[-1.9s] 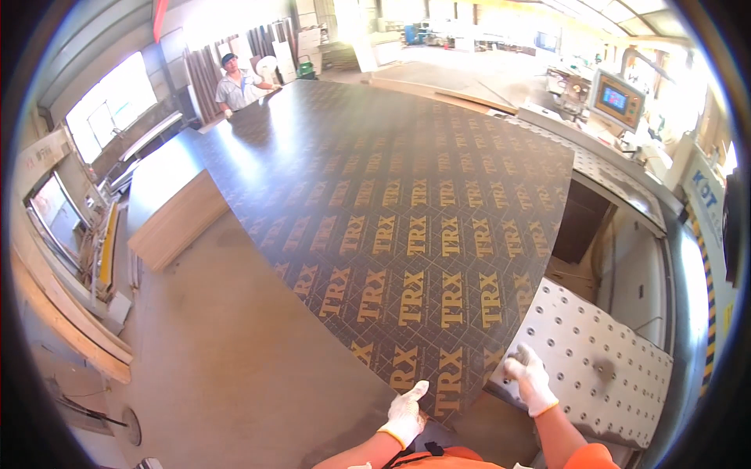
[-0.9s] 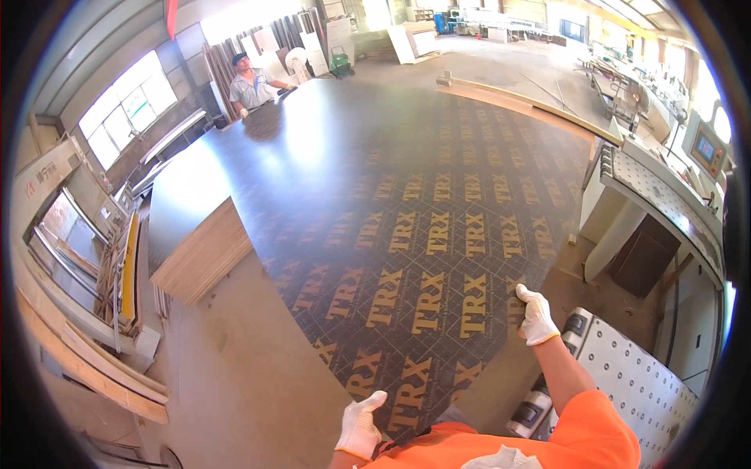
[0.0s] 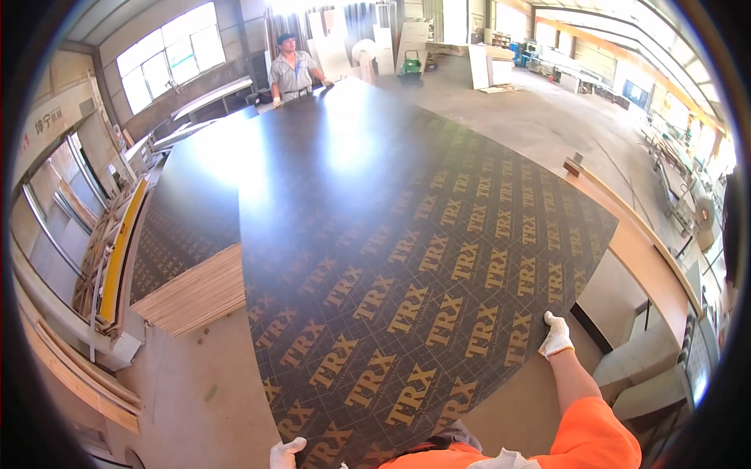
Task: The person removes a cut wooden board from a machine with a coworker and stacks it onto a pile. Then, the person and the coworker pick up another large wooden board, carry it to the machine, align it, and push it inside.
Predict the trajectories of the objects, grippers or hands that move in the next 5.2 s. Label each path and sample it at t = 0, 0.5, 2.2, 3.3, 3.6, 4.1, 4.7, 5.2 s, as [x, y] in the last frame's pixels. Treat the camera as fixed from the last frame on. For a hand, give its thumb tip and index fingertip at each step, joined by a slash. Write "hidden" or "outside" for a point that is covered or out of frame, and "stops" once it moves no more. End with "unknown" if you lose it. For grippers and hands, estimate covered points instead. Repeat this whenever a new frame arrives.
dark TRX-printed plywood board: [375, 197] [390, 179] [403, 229] [434, 274] [433, 272] [420, 259] [392, 251] [377, 216]
left hand: [302, 439]/[304, 437] [254, 408]/[258, 432] [238, 415]/[230, 427] [356, 348]/[324, 363] [353, 337]/[324, 353] [361, 351]/[333, 371] [375, 366]/[348, 385] [361, 393]/[326, 397]
right hand: [546, 312]/[539, 312] [517, 313]/[509, 314] [513, 354]/[500, 361] [479, 282]/[493, 263] [479, 279]/[494, 260] [507, 310]/[507, 329] [526, 310]/[515, 323] [521, 343]/[526, 363]

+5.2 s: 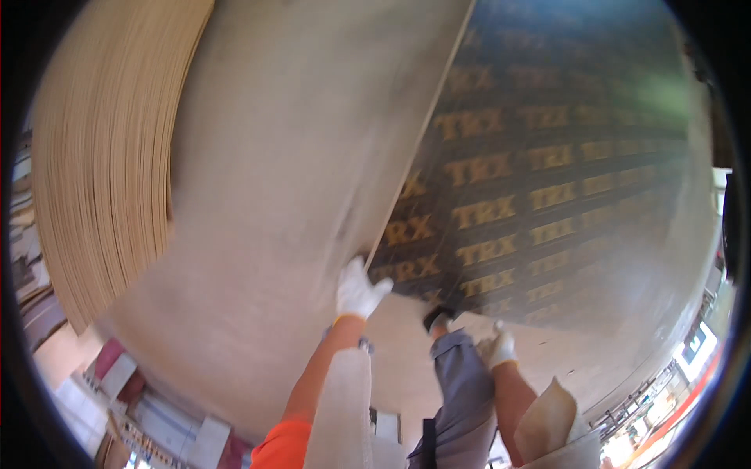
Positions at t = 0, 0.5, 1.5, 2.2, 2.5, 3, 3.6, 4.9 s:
dark TRX-printed plywood board: [552, 141] [626, 23] stops
dark TRX-printed plywood board: hidden outside outside outside outside hidden hidden [60, 87]
left hand: [386, 283]/[359, 257] [244, 359]/[233, 335] [133, 372]/[139, 365] [108, 336]/[112, 332] [65, 273]/[69, 270] [48, 196]/[49, 189] [48, 157]/[51, 156] [46, 134]/[51, 129]
right hand: [498, 322]/[483, 334] [435, 427]/[442, 415] [168, 378]/[174, 376] [82, 267]/[86, 270] [76, 237]/[87, 234] [75, 235]/[80, 226] [70, 246]/[73, 239] [72, 230]/[81, 226]

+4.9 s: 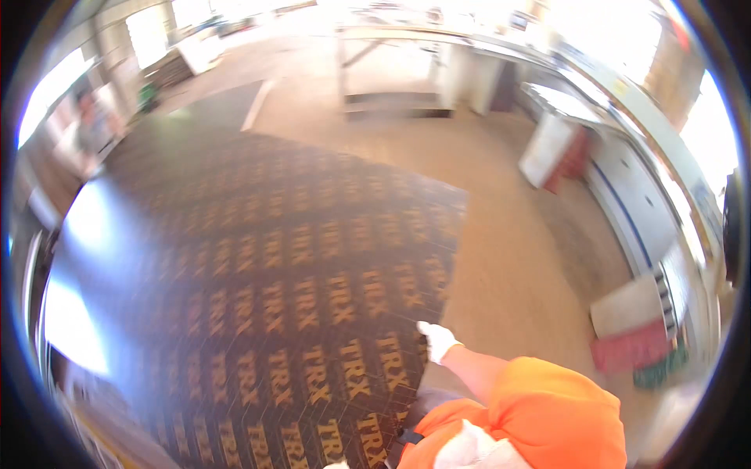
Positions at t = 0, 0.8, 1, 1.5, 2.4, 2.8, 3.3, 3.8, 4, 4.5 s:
dark TRX-printed plywood board: [241, 252] [129, 280] [137, 274] [192, 217] [168, 257] [165, 286] [163, 313] [166, 283] [177, 261] [214, 203]
left hand: outside outside outside outside outside outside outside [193, 441]/[195, 439] [180, 416]/[183, 417] [162, 351]/[166, 351]
right hand: [418, 323]/[415, 326] [442, 319]/[431, 323] [446, 333]/[431, 341] [444, 352]/[435, 357] [426, 415]/[416, 407] [370, 460]/[385, 454] outside/[270, 463] [249, 442]/[264, 437] [241, 420]/[257, 416] [250, 408]/[272, 407]

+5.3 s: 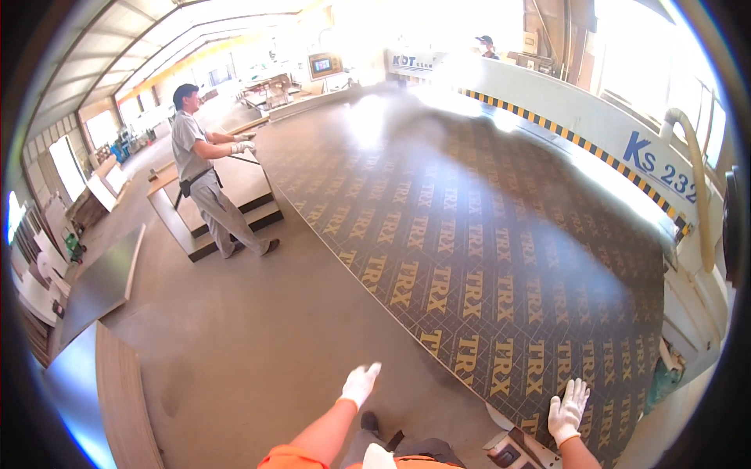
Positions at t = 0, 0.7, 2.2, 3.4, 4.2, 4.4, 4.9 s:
dark TRX-printed plywood board: [464, 199] [494, 200] [491, 211] [570, 355] [565, 356] [532, 328] [567, 362]
left hand: [378, 366]/[370, 370] [382, 290]/[372, 312] [383, 287]/[376, 309] [427, 326]/[412, 331] [443, 334]/[430, 340] stops
right hand: [556, 400]/[574, 381] [631, 401]/[642, 399] [632, 413]/[643, 407] outside/[612, 459] outside/[611, 462] unknown

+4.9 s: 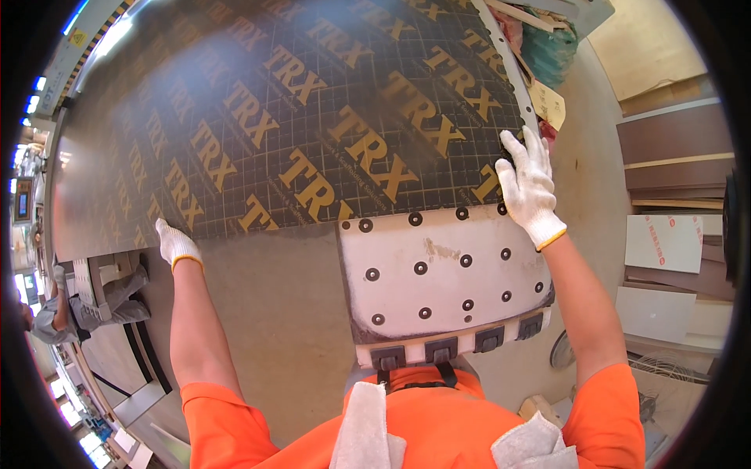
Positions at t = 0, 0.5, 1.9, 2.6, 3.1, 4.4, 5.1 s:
dark TRX-printed plywood board: [241, 103] [232, 113] [171, 110] [169, 51] [171, 67] [128, 132] [84, 165]
left hand: [158, 217]/[172, 226] [159, 220]/[175, 224] [179, 214]/[198, 232] [353, 207]/[343, 219] [345, 199]/[345, 222] [356, 415]/[357, 416] [224, 377]/[229, 371]
right hand: [503, 164]/[507, 136] [506, 164]/[510, 135] [524, 168]/[524, 141] [499, 183]/[501, 145] [487, 143]/[482, 109] [473, 104]/[481, 88] [166, 181]/[168, 154]

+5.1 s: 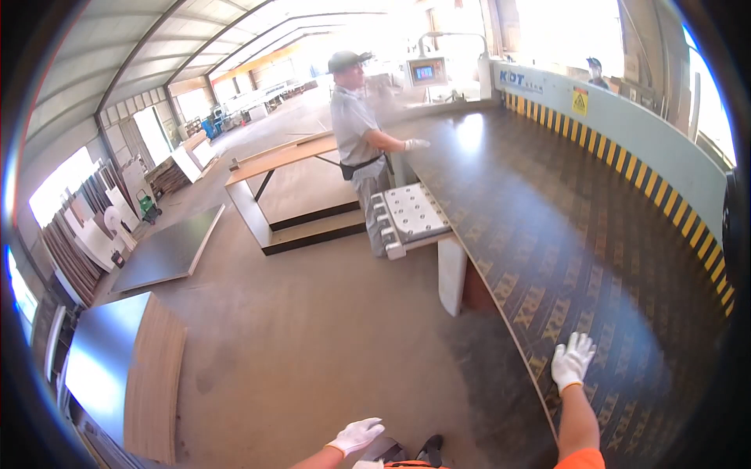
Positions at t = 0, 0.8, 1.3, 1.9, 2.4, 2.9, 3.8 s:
dark TRX-printed plywood board: [552, 223] [520, 185] [523, 184] [549, 201] [532, 192] [496, 178] [537, 198]
left hand: [382, 427]/[378, 420] [456, 241]/[458, 231] [493, 240]/[491, 224] [489, 242]/[489, 225] [493, 240]/[492, 225] [497, 238]/[495, 224] [491, 240]/[491, 225]
right hand: [562, 347]/[577, 335] [571, 329]/[588, 323] [570, 324]/[588, 317] [569, 316]/[588, 314] [573, 319]/[591, 315] [576, 315]/[593, 312] [571, 319]/[590, 315]

